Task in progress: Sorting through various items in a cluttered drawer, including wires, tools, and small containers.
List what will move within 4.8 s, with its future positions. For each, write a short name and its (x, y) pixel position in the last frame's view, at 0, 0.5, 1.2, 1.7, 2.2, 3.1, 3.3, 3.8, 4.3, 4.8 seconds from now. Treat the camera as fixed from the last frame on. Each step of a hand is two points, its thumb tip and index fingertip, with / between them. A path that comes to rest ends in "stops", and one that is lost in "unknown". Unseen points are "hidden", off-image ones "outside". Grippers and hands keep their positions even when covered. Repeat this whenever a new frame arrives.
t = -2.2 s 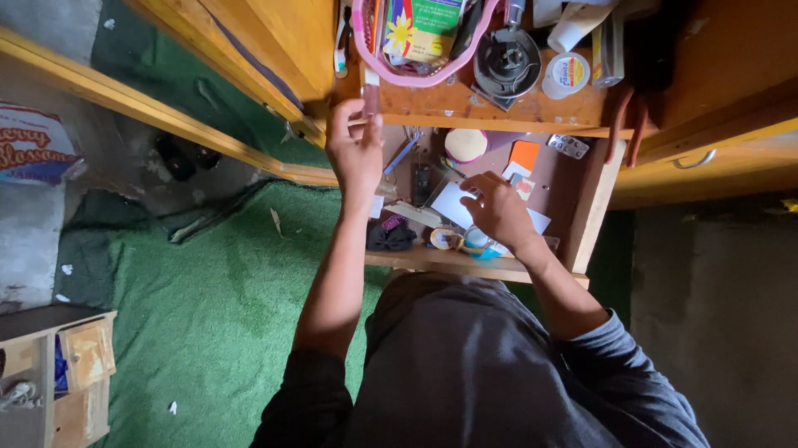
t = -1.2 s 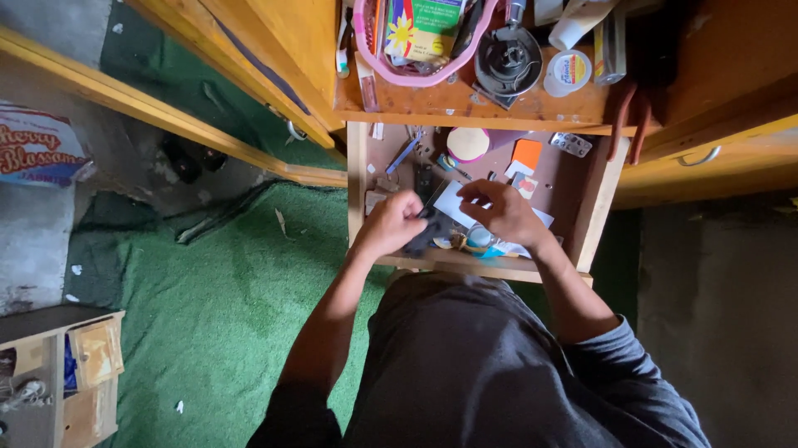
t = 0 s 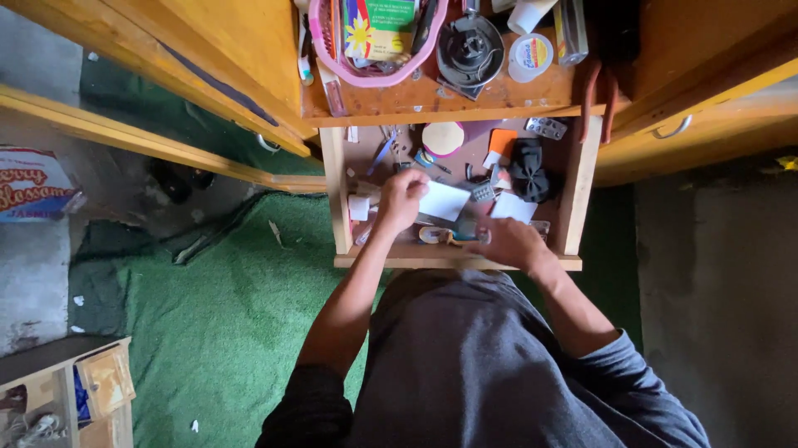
white-backed photo card: (443, 200) (434, 189) (435, 196) (431, 213) (431, 213) hidden hidden (434, 221) (448, 186) outside
rosette badge with blue ribbon: (466, 233) (492, 222) (477, 186) (419, 109) (403, 82) (380, 43) stops
thin black strap: hidden hidden hidden hidden (458, 186) (478, 192) (489, 191) (485, 165) (556, 124) outside
left hand: (424, 186)/(425, 179) (413, 181)/(405, 168) (425, 196)/(423, 202) (396, 90)/(405, 112) unknown
right hand: (458, 243)/(472, 236) (511, 213)/(495, 196) (485, 177)/(482, 162) (463, 188)/(463, 179) (524, 203)/(519, 193) (485, 200)/(483, 188) (491, 201)/(496, 192) (523, 171)/(521, 172) (561, 122)/(563, 109) outside

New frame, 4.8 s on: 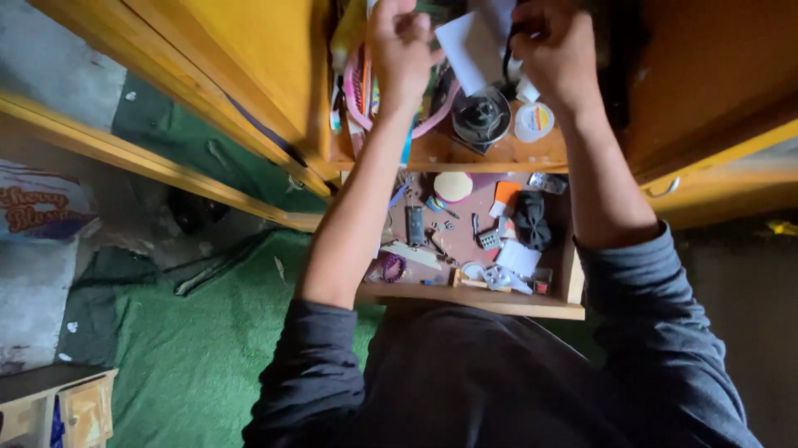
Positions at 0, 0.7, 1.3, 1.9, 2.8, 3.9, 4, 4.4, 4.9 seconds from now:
white-backed photo card: (473, 51) (497, 16) outside hidden hidden hidden hidden hidden hidden
small red and white packet: hidden hidden hidden hidden hidden (506, 56) (518, 14) hidden hidden
left hand: (422, 20)/(414, 2) outside (462, 61)/(479, 55) (478, 259)/(486, 252) (503, 228)/(508, 219) (486, 66)/(495, 73) (491, 26)/(502, 24) (495, 5)/outside (478, 235)/(489, 228)
right hand: (527, 41)/(514, 19) (577, 21)/(580, 7) (590, 12)/outside (517, 265)/(521, 240) (514, 263)/(525, 241) (534, 170)/(530, 162) (540, 177)/(537, 169) (556, 185)/(551, 174) (527, 231)/(535, 196)

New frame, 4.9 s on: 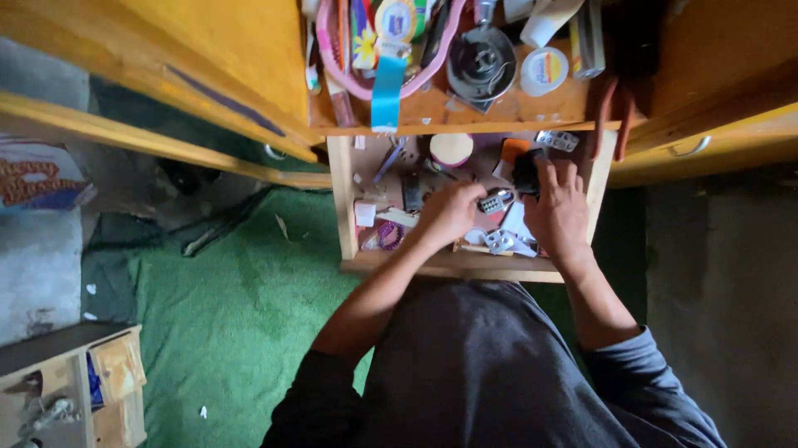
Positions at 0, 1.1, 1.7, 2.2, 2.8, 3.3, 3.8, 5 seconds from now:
black cloth bundle: (527, 172) (404, 197) (415, 159) hidden hidden (453, 194) (437, 251) outside
round cream and pink case: (450, 148) (450, 148) (455, 176) (515, 214) (517, 213) (525, 208) (519, 220) outside
maroon wallet: hidden (483, 142) (483, 142) (484, 154) (485, 180) (482, 185) (475, 195) outside
left hand: (474, 206)/(487, 198) (408, 180)/(398, 177) (421, 169)/(415, 148) (468, 183)/(464, 132) (454, 209)/(456, 164) (466, 229)/(447, 181) (464, 227)/(470, 217) outside
right hand: (528, 200)/(538, 161) (488, 194)/(487, 171) (445, 198)/(461, 150) (496, 234)/(523, 192) (502, 235)/(524, 193) (513, 224)/(534, 183) (523, 213)/(510, 196) (585, 14)/outside

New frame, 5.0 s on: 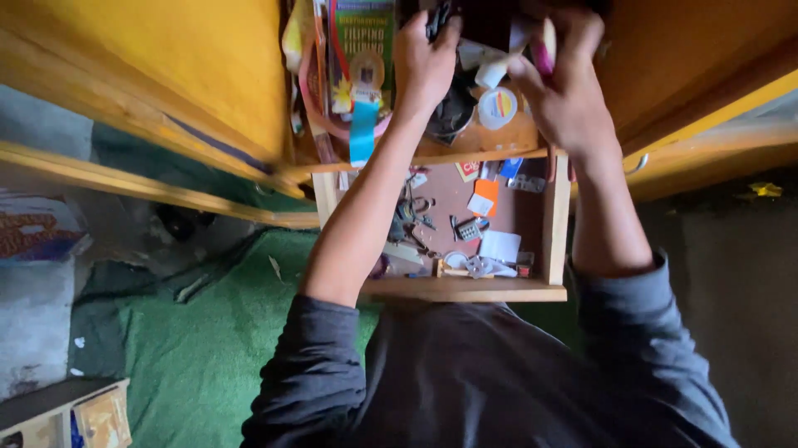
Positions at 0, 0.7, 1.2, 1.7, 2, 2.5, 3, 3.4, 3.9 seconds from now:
black cloth bundle: (438, 20) (423, 27) (414, 31) (414, 31) (414, 31) hidden hidden hidden hidden
maroon wallet: (486, 22) (477, 32) (471, 38) (471, 38) (471, 38) (471, 38) (471, 38) (471, 38) hidden
small blue box: (510, 168) (510, 168) (510, 168) (512, 172) (498, 190) (492, 197) (475, 219) (462, 236) (446, 256)
red-handled pliers: hidden hidden hidden hidden hidden hidden (401, 198) (420, 214) (573, 150)
left hand: (453, 21)/(448, 31) (442, 11)/outside (445, 223)/(452, 218) (446, 217)/(452, 210) (386, 192)/(391, 175) (386, 174)/(382, 177) (399, 208)/(394, 197) (398, 216)/(398, 193) (408, 204)/(406, 195)
right hand: (511, 59)/(553, 17) (465, 7)/outside (491, 183)/(512, 180) (501, 179)/(518, 181) (495, 209)/(505, 202) (496, 208)/(509, 189) (432, 218)/(428, 195) (434, 235)/(440, 213) (565, 181)/(592, 180)

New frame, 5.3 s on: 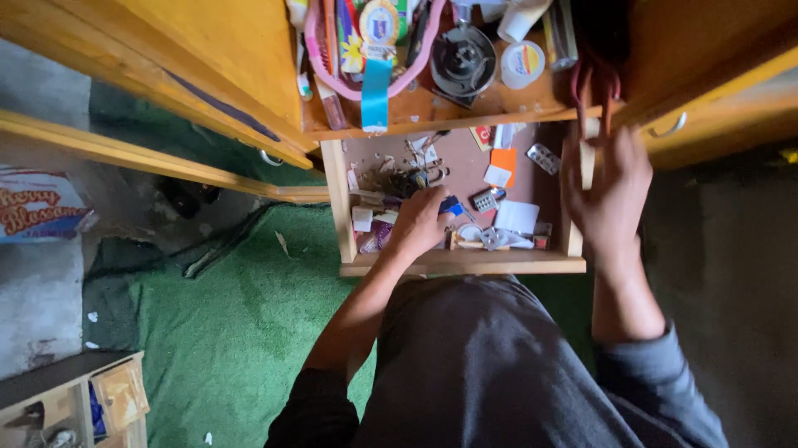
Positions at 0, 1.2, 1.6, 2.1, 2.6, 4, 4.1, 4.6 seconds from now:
small blue box: (450, 207) (471, 235) stops
small white notepad: (516, 217) (490, 206) (481, 204) (462, 176) stops
clear bottle with magenta cap: hidden hidden hidden hidden (427, 223) (569, 63) (562, 58) (563, 60)
purple bead bracelet: (385, 240) (385, 240) (388, 238) (391, 236) hidden (423, 244) stops
left hand: (451, 215)/(448, 197) (479, 209)/(478, 199) (413, 216)/(418, 204) (388, 239)/(384, 230) (424, 224)/(428, 214) (407, 233)/(420, 222) (400, 223)/(409, 214) (425, 191)/(419, 178)
right hand: (565, 143)/(583, 148) (492, 198)/(490, 191) (485, 194)/(485, 186) (480, 197)/(483, 170) (435, 236)/(427, 210) (551, 73)/(571, 51) (563, 73)/(587, 32) (487, 215)/(492, 194)

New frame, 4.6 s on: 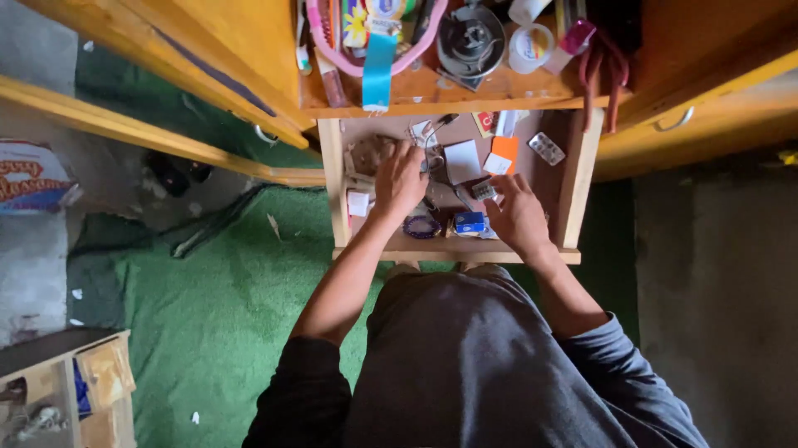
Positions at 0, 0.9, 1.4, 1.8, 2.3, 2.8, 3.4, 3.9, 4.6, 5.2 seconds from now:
small blue box: (469, 221) (469, 221) (469, 221) (469, 221) (473, 218) (513, 212) (514, 216) (514, 216) (514, 216) hidden
small white notepad: (463, 162) (463, 162) (463, 162) (463, 162) (463, 162) (463, 162) (467, 170) (463, 180) (455, 189) hidden
metal padlock: (429, 163) (439, 114) (430, 65) (427, 71) stops
orange and white card: (503, 154) (503, 154) (503, 154) (503, 154) (503, 154) (503, 154) (503, 154) (503, 154) (484, 166) (487, 170)
red and cream printed card: (485, 122) (485, 122) (485, 122) (485, 122) (485, 122) (485, 122) (485, 122) (485, 122) (473, 153) (473, 158)
black rectangular device: hidden hidden hidden (396, 178) (395, 179) (388, 198) (388, 198) (388, 198) (388, 198) hidden
left hand: (424, 176)/(419, 163) (422, 129)/(417, 114) (392, 146)/(391, 134) (371, 175)/(378, 167) (394, 212)/(409, 193) (411, 230)/(413, 218) (443, 178)/(457, 156) (387, 139)/(383, 124) (416, 201)/(440, 183) (449, 209)/(467, 189)
right hand: (486, 203)/(492, 182) (453, 106)/(454, 104) (423, 71)/(425, 65) (467, 157)/(465, 149) (474, 229)/(472, 207) (515, 224)/(519, 195) (528, 179)/(537, 145) (525, 141)/(524, 116) (490, 176)/(478, 154) (491, 212)/(491, 188)

